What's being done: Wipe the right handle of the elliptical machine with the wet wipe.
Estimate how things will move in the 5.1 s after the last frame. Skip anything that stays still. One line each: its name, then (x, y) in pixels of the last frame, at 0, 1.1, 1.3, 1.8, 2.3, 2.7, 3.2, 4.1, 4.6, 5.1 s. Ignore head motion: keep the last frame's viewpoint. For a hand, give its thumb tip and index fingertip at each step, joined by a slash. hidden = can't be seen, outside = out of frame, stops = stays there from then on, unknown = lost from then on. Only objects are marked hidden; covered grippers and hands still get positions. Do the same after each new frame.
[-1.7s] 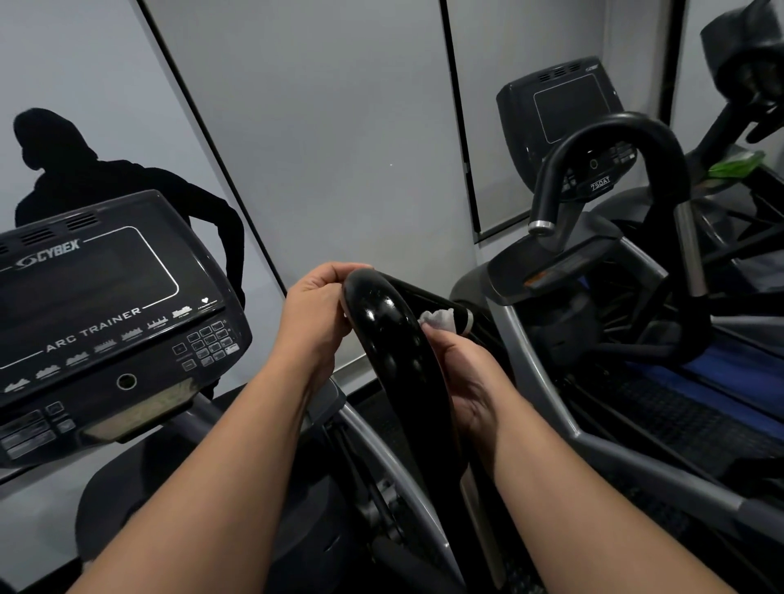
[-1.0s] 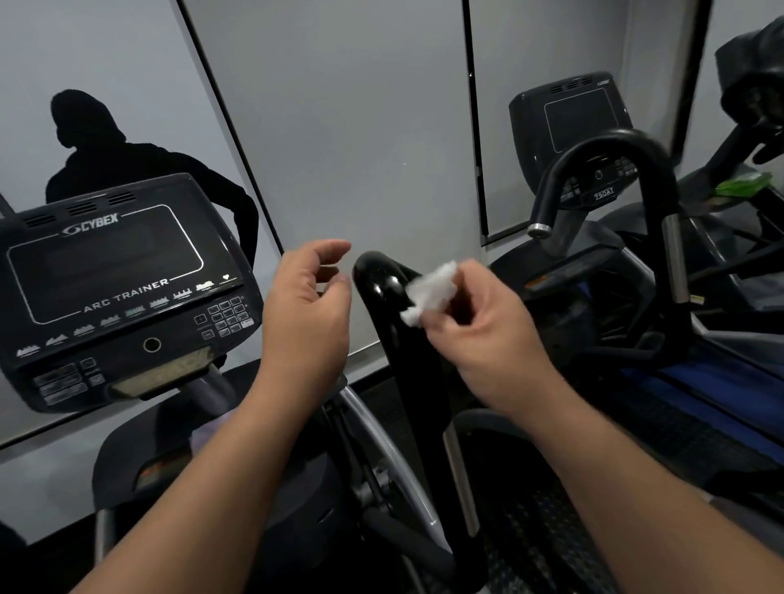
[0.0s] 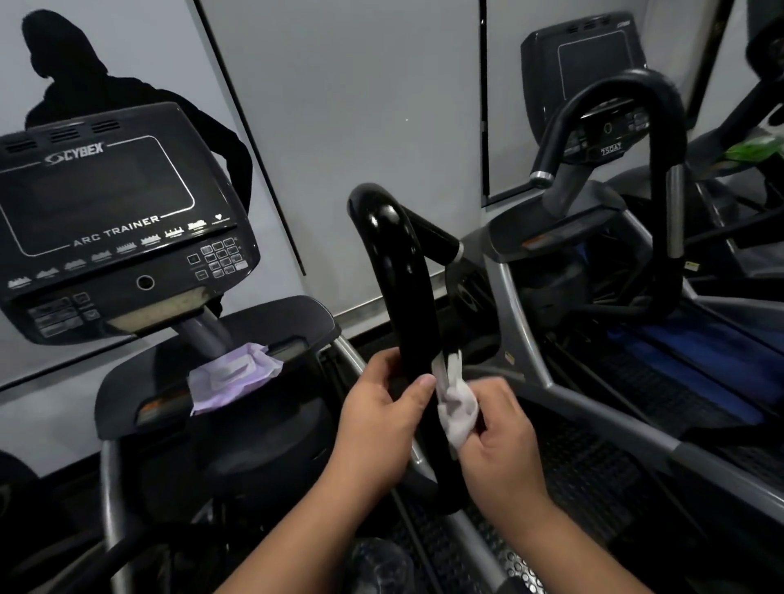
white wet wipe: (456, 404) (449, 400) (443, 416) (418, 381) (403, 369) (407, 389) (438, 413) (408, 414) (412, 420) (426, 387)
left hand: (430, 374)/(421, 353) (428, 376)/(427, 360) (407, 375)/(411, 363) (397, 422)/(408, 424) (399, 433)/(412, 432) (400, 433)/(408, 427) (427, 442)/(431, 420) (408, 422)/(420, 416) (417, 442)/(434, 431) (426, 399)/(445, 387)
right hand: (443, 404)/(451, 403) (446, 417)/(451, 419) (456, 427)/(448, 429) (428, 384)/(424, 400) (421, 369)/(415, 380) (415, 397)/(411, 402) (435, 439)/(418, 425) (458, 420)/(442, 410) (457, 423)/(439, 409) (465, 397)/(454, 383)

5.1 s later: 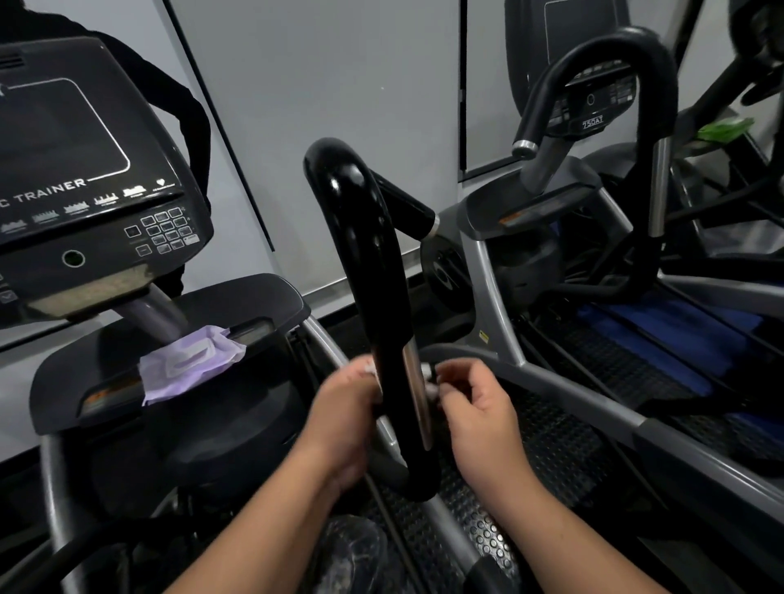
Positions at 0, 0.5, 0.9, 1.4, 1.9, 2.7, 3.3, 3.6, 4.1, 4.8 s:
white wet wipe: (399, 377) (396, 367) (425, 361) (425, 353) (441, 433) (445, 480) (438, 495) (439, 481) (412, 451) (410, 466)
left hand: (399, 390)/(419, 376) (390, 373)/(402, 349) (381, 374)/(394, 357) (415, 381)/(400, 350) (421, 381)/(398, 349) (421, 384)/(403, 349) (401, 408)/(392, 386) (425, 527)/(426, 518) (391, 441)/(397, 449) (398, 446)/(405, 432)
right hand: (441, 386)/(430, 372) (424, 358)/(408, 356) (422, 363)/(418, 357) (419, 372)/(425, 363) (434, 444)/(436, 441) (445, 469)/(443, 468) (434, 494)/(440, 484) (442, 484)/(445, 484) (431, 476)/(423, 464) (449, 467)/(430, 454)

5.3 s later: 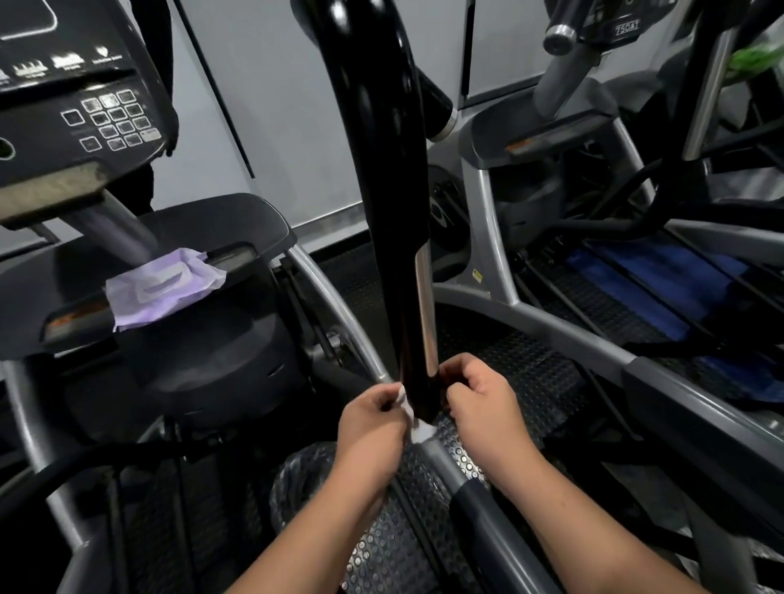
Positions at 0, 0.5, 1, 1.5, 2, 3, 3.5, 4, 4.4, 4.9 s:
white wet wipe: (414, 419) (414, 406) (412, 420) (408, 417) (434, 369) (438, 417) (424, 433) (403, 434) (408, 420) (398, 395)
left hand: (411, 414)/(432, 398) (420, 405)/(430, 380) (401, 411)/(412, 403) (400, 405)/(415, 393) (418, 382)/(430, 373) (421, 409)/(432, 374) (389, 430)/(397, 415) (417, 459)/(416, 449) (400, 416)/(402, 423) (396, 406)/(409, 412)
right hand: (452, 397)/(430, 383) (453, 399)/(431, 385) (457, 398)/(435, 390) (457, 400)/(435, 388) (455, 365)/(438, 348) (438, 414)/(432, 396) (425, 429)/(432, 427) (408, 442)/(408, 438) (429, 430)/(430, 420) (446, 423)/(427, 406)

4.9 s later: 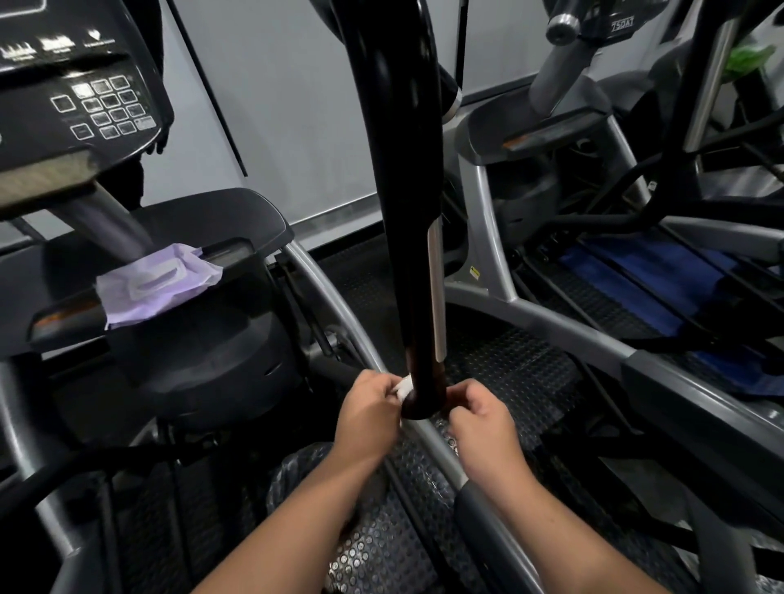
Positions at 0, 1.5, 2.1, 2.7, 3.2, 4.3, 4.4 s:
white wet wipe: (404, 388) (396, 373) (401, 372) (392, 366) (369, 357) (328, 378) (326, 377)
left hand: (401, 400)/(416, 406) (372, 392)/(399, 380) (377, 382)/(398, 377) (364, 377)/(386, 365) (344, 370)/(362, 358) (351, 388)/(346, 372) (348, 379)/(342, 364)
right hand: (454, 416)/(434, 399) (402, 396)/(416, 376) (401, 395)/(411, 372) (400, 392)/(411, 370) (401, 390)/(412, 373) (397, 382)/(412, 372) (397, 383)/(412, 372)

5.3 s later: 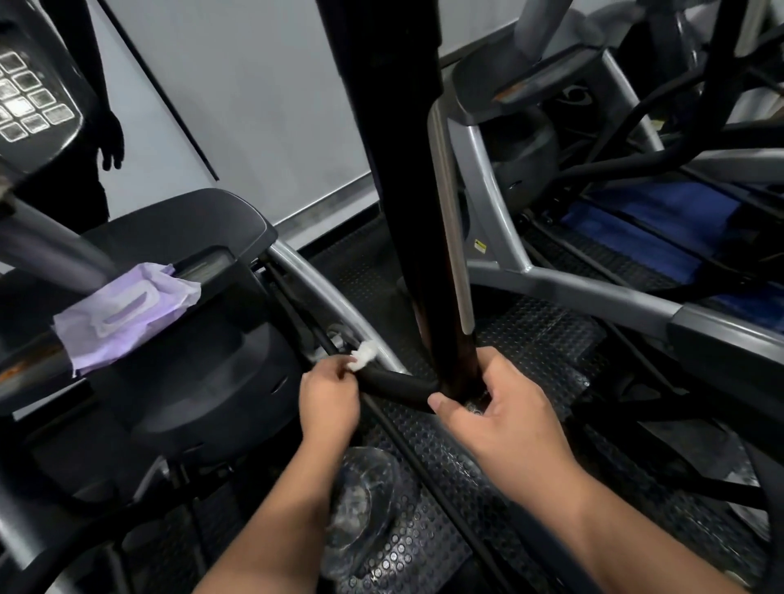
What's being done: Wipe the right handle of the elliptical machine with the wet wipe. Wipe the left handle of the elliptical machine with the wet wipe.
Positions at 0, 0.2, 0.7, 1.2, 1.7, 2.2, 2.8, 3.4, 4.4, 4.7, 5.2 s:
white wet wipe: (361, 355) (393, 362) (424, 373) (437, 382) (470, 435) (478, 397) (471, 321) (381, 376) hidden hidden hidden
left hand: (343, 378)/(358, 359) (368, 370)/(388, 362) (415, 373)/(425, 380) (418, 399)/(445, 385) (435, 423)/(465, 400) (441, 396)/(474, 367) (446, 343)/(454, 310) (352, 368)/(385, 340) unknown
right hand: (434, 398)/(454, 381) (434, 398)/(453, 380) (486, 370)/(462, 375) (427, 379)/(414, 381) (468, 433)/(441, 410) (494, 380)/(471, 365) (470, 312)/(476, 324) (401, 389)/(379, 403) unknown

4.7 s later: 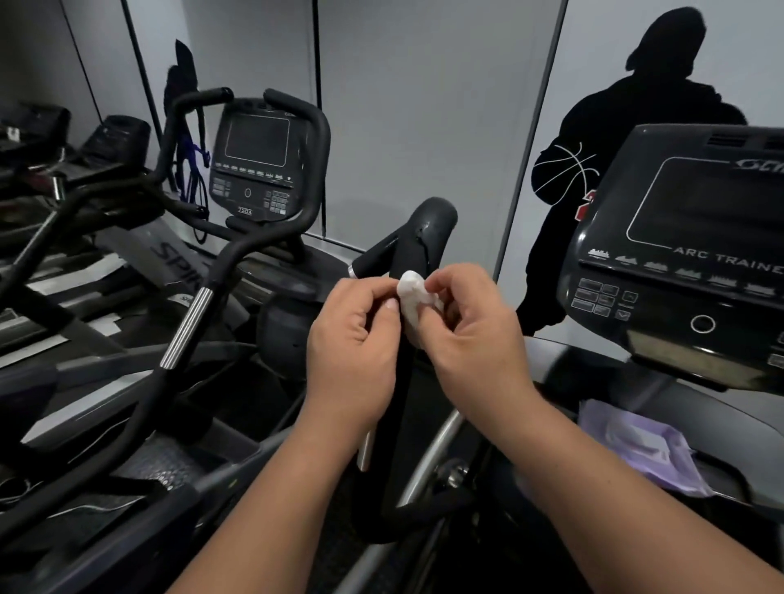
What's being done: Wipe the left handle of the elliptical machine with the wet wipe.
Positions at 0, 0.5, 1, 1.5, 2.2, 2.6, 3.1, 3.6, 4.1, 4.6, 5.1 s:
white wet wipe: (415, 300) (389, 319) (378, 293) (381, 285) (371, 262) (327, 330) (314, 357) (302, 383) (309, 374) (316, 365) (359, 276)
left hand: (389, 303)/(413, 287) (425, 355)/(405, 316) (427, 361)/(406, 359) (414, 378)/(390, 376) (398, 410)/(369, 404) (382, 430)/(358, 419) (370, 453)/(371, 421) (377, 447)/(378, 418) (386, 440)/(374, 407) (384, 430)/(380, 401) (390, 422)/(365, 417)
right hand: (419, 299)/(423, 297) (407, 322)/(412, 332) (406, 291)/(403, 294) (406, 287)/(403, 302) (392, 260)/(398, 263) (354, 327)/(352, 335) (310, 453)/(318, 465) (322, 406)/(328, 414) (325, 370)/(329, 381) (340, 383)/(343, 393) (386, 278)/(379, 277)

